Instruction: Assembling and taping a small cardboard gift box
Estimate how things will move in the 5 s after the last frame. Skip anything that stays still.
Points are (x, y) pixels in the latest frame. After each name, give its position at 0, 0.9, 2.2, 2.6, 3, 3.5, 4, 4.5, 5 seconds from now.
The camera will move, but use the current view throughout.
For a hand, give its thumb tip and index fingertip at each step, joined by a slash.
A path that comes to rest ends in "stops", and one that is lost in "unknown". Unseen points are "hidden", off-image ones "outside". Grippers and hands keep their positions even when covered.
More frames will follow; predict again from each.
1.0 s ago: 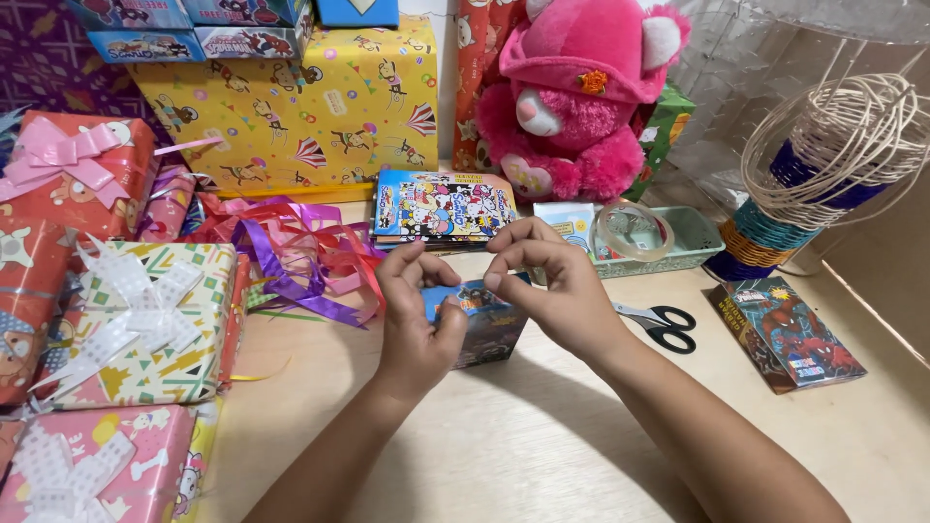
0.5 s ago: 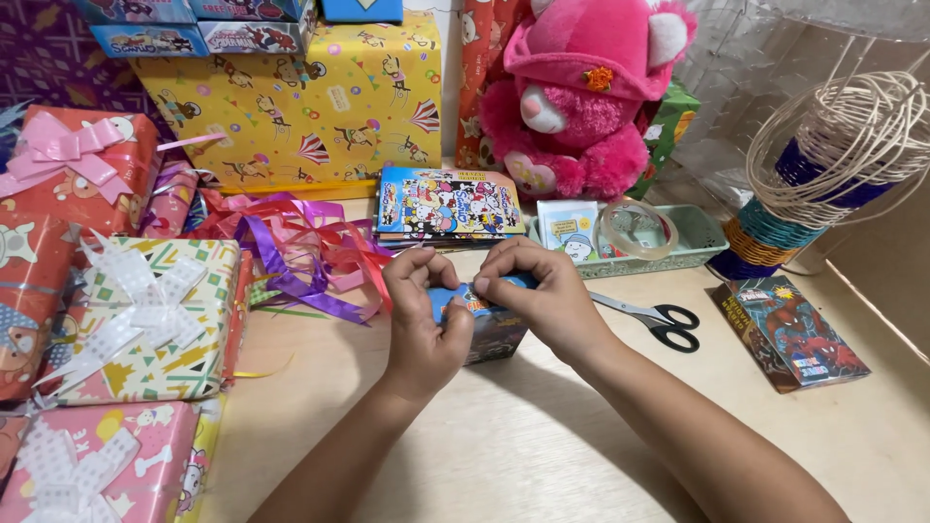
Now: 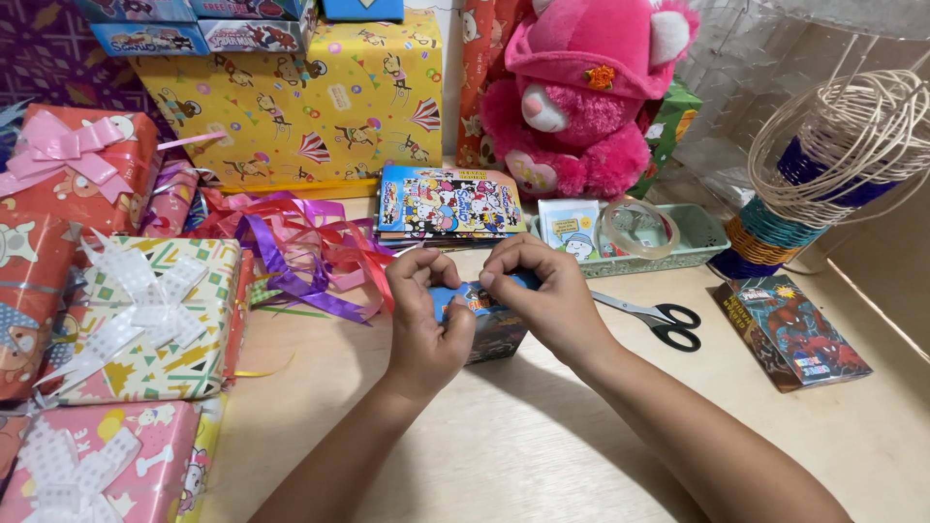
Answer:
blue superhero-print cardboard box: (485, 315) (482, 318) (680, 336) (826, 323) (838, 324) (828, 326) (806, 318) (832, 325) (832, 325)
left hand: (456, 299)/(434, 253) (455, 298)/(435, 254) (590, 336)/(575, 292) (817, 335)/(786, 317) (832, 315)/(805, 325) (826, 315)/(788, 321) (710, 336)/(686, 296) (462, 298)/(467, 290) (430, 295)/(428, 298)
right hand: (484, 278)/(483, 279) (500, 272)/(480, 281) (688, 329)/(662, 274) (825, 302)/(797, 290) (825, 300)/(816, 299) (825, 305)/(813, 301) (818, 296)/(823, 283) (547, 292)/(539, 272) (489, 253)/(479, 234)

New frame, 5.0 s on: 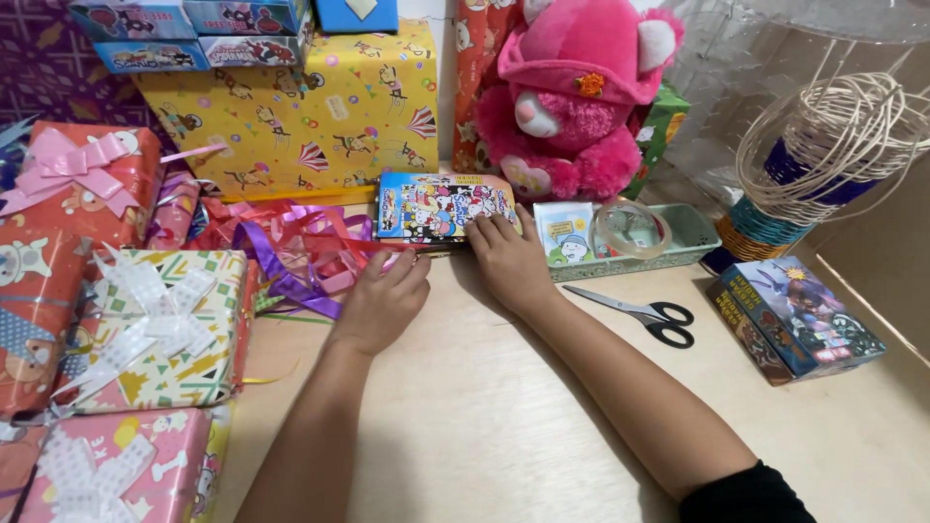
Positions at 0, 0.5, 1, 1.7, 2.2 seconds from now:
Sanrio-print cardboard box: (446, 206) (445, 196) (438, 152) (440, 319) (480, 344)
left hand: (419, 283)/(417, 286) (460, 293)/(457, 299) (487, 293)/(433, 242) (476, 362)/(412, 277) (442, 333)/(503, 305)
right hand: (477, 242)/(467, 223) (474, 231)/(470, 227) (506, 219)/(497, 211) (517, 356)/(494, 306) (509, 358)/(524, 296)

